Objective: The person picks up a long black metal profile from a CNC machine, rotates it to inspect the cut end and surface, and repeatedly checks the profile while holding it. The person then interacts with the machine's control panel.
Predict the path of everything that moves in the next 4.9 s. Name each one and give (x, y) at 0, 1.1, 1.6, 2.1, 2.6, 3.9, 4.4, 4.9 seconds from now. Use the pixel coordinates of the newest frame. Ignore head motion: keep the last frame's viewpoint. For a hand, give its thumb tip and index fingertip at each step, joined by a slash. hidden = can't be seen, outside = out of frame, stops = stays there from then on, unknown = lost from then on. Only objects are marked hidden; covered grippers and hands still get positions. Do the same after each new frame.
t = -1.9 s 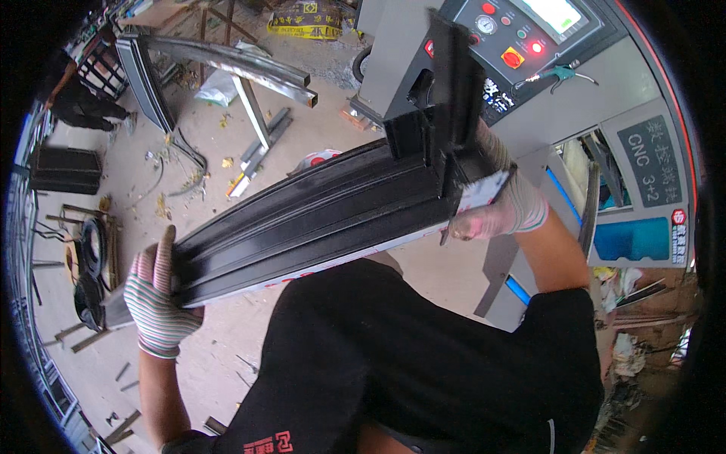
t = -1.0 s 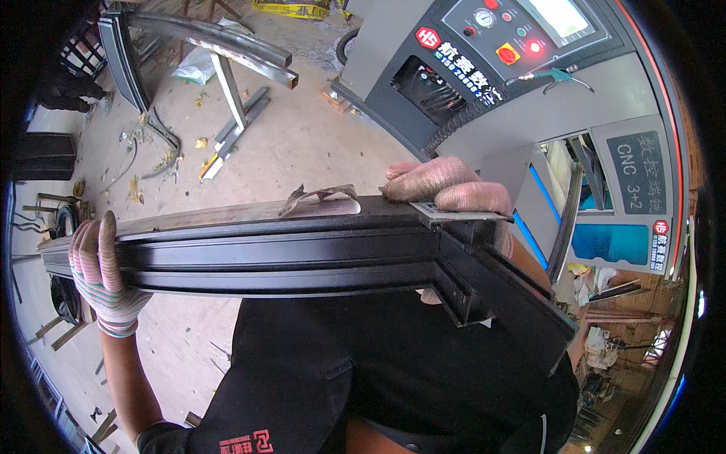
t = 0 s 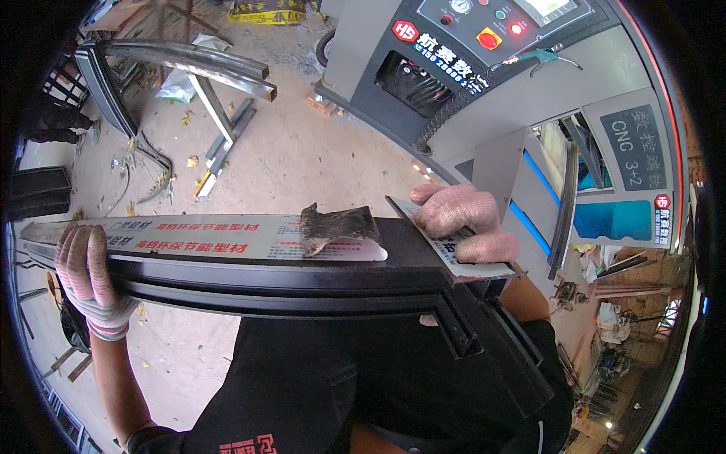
long black metal profile: (255, 266) (247, 250) (249, 253) (250, 264) (251, 273) (280, 266) (282, 263) (275, 259)
short black profile piece: (479, 306) (460, 296) (458, 298) (461, 307) (455, 318) (485, 301) (482, 305) (478, 306)
left hand: (127, 256)/(93, 222) (128, 240)/(94, 207) (120, 241)/(95, 209) (122, 250)/(92, 216) (123, 255)/(97, 223) (149, 256)/(112, 206) (151, 251)/(112, 210) (149, 245)/(113, 205)
right hand: (443, 303)/(440, 255) (458, 314)/(419, 242) (456, 319)/(418, 238) (446, 305)/(438, 256) (457, 326)/(421, 261) (430, 314)/(451, 228) (432, 313)/(451, 240) (432, 317)/(452, 239)

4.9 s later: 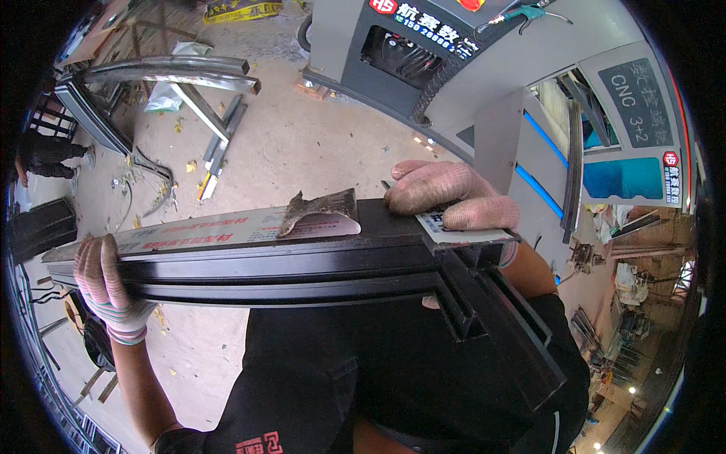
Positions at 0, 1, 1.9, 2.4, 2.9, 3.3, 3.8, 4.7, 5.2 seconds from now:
long black metal profile: (261, 259) (299, 212) (279, 206) (231, 218) (193, 237) (187, 243) (182, 264) (211, 307) (248, 269)
short black profile piece: (482, 289) (507, 270) (499, 252) (464, 240) (404, 215) (403, 235) (402, 307) (492, 340) (470, 243)
left hand: (148, 260)/(105, 231) (172, 211)/(133, 160) (157, 212)/(120, 169) (140, 243)/(94, 231) (144, 272)/(98, 271) (137, 279)/(100, 277) (138, 280)/(101, 289) (153, 301)/(107, 310) (172, 287)/(138, 259)
right hand: (435, 302)/(443, 218) (457, 286)/(484, 196) (441, 271)/(453, 171) (424, 204)/(406, 144) (366, 179)/(304, 137) (348, 180)/(287, 147) (365, 241)/(293, 197) (477, 344)/(377, 263) (448, 280)/(416, 178)

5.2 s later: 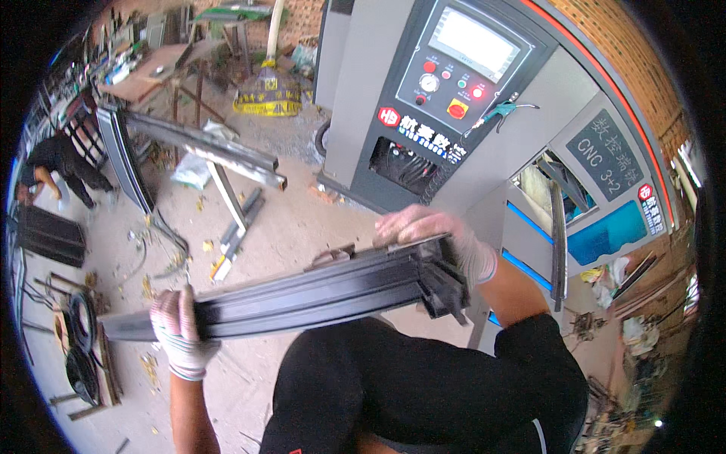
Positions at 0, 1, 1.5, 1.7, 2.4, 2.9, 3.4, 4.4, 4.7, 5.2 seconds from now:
long black metal profile: (289, 303) (331, 214) (319, 191) (318, 187) (317, 181) (365, 144) (402, 112) (395, 82) (377, 82) (352, 91)
short black profile piece: (442, 278) (467, 239) (420, 226) (402, 214) (396, 204) (436, 152) (476, 125) (478, 91) (468, 84) (449, 87)
left hand: (202, 323)/(186, 285) (333, 217)/(354, 189) (330, 191)/(345, 177) (314, 189)/(327, 179) (308, 188)/(319, 176) (317, 159)/(335, 127) (339, 116)/(337, 79) (313, 91)/(309, 50) (298, 101)/(282, 60) (270, 120)/(251, 87)
right hand: (433, 312)/(405, 237) (465, 254)/(463, 233) (419, 223)/(417, 220) (402, 207)/(398, 206) (396, 196)/(391, 198) (429, 164)/(428, 144) (458, 140)/(457, 105) (455, 98)/(461, 70) (449, 93)/(444, 64) (430, 90)/(423, 67)

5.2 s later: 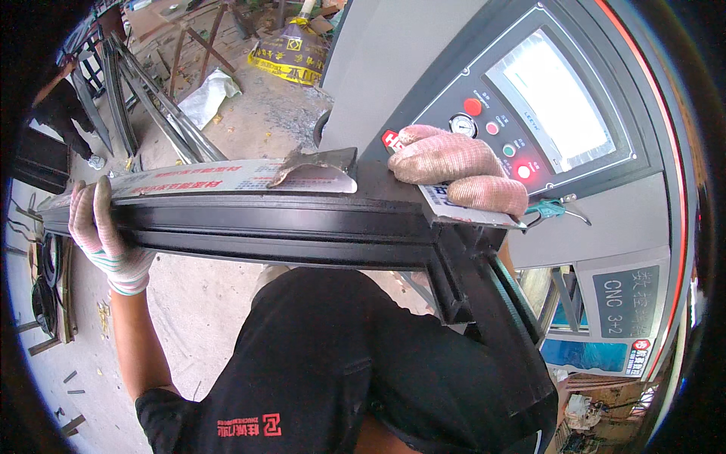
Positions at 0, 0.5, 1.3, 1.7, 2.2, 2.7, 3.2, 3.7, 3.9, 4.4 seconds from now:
long black metal profile: (250, 212) (277, 206) (302, 207) (319, 192) (313, 187) (303, 188) (291, 194) (281, 200) stops
short black profile piece: (476, 272) (472, 274) (409, 261) (421, 246) (419, 245) (406, 236) (386, 247) (371, 258) stops
left hand: (153, 201)/(103, 172) (160, 183)/(141, 148) (284, 214)/(314, 192) (277, 193)/(315, 167) (268, 187)/(305, 154) (280, 198)/(309, 174) (281, 206)/(308, 190) (283, 212)/(300, 203) (281, 212)/(290, 206) (277, 210)/(286, 202)
right hand: (436, 241)/(445, 194) (438, 283)/(457, 204) (400, 267)/(412, 246) (406, 258)/(429, 230) (400, 263)/(429, 225) (395, 246)/(410, 224) (385, 244)/(388, 235) (372, 252)/(369, 246) stops

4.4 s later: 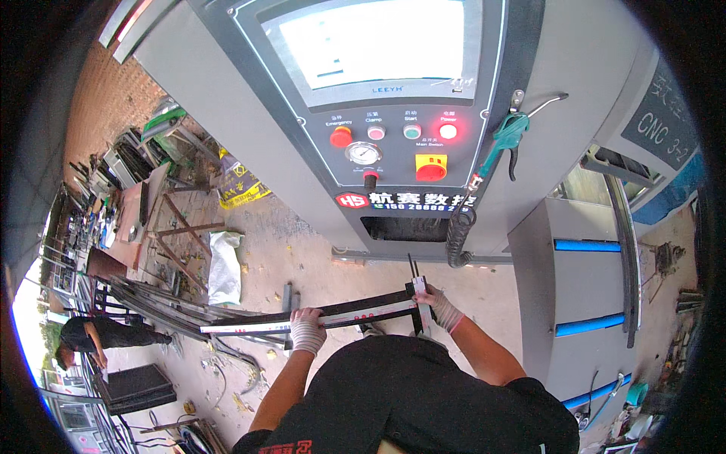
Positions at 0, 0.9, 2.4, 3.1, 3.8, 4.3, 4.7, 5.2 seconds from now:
long black metal profile: (315, 318) (315, 316) (308, 316) (280, 316) (269, 365) (264, 389) (260, 406) (258, 401)
short black profile piece: (420, 299) (418, 294) (417, 290) (424, 285) (418, 359) (375, 391) (342, 396) (312, 371)
left hand: (320, 325)/(321, 314) (315, 323)/(316, 313) (269, 317)/(294, 310) (206, 320)/(212, 305) (182, 376)/(188, 344) (197, 410)/(195, 378) (214, 438)/(200, 402) (221, 435)/(214, 410)
right hand: (414, 296)/(413, 288) (412, 295)/(414, 283) (409, 298)/(411, 274) (414, 333)/(404, 258) (383, 374)/(361, 320) (362, 395)/(317, 357) (337, 398)/(296, 371) (328, 386)/(270, 354)

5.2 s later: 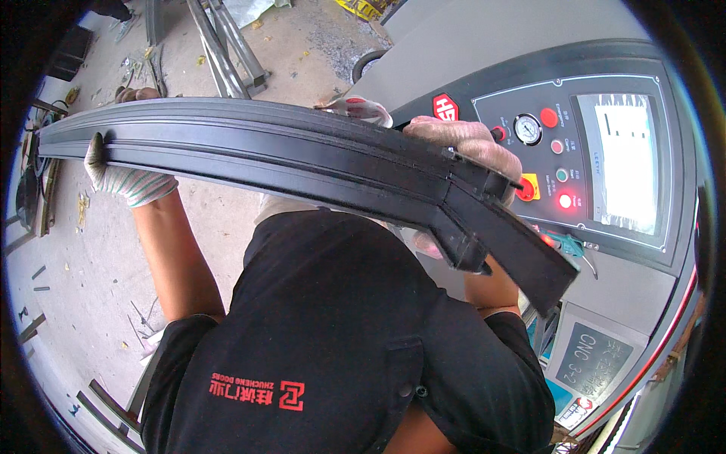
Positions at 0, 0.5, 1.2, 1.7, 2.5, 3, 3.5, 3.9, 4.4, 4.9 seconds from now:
long black metal profile: (244, 145) (262, 127) (282, 133) (290, 136) (314, 143) (309, 144) (315, 146) (324, 143) (291, 105) (298, 98)
short black profile piece: (493, 227) (505, 201) (512, 227) (515, 237) (513, 274) (513, 274) (516, 276) (498, 257) (463, 274) (450, 349)
left hand: (93, 147)/(123, 101) (114, 125)/(140, 91) (122, 120)/(156, 82) (125, 113)/(164, 73) (137, 85)/(186, 51) (138, 82)/(178, 54) (134, 76)/(185, 46) (150, 75)/(195, 47) (230, 62)/(251, 55) (255, 63)/(278, 66)
right hand: (411, 236)/(473, 153) (480, 211)/(482, 127) (441, 228)/(504, 155) (448, 229)/(500, 166) (456, 254)/(509, 197) (452, 263)/(510, 201) (452, 261)/(509, 207) (441, 260)/(499, 192) (447, 278)/(481, 260) (462, 347)/(460, 345)

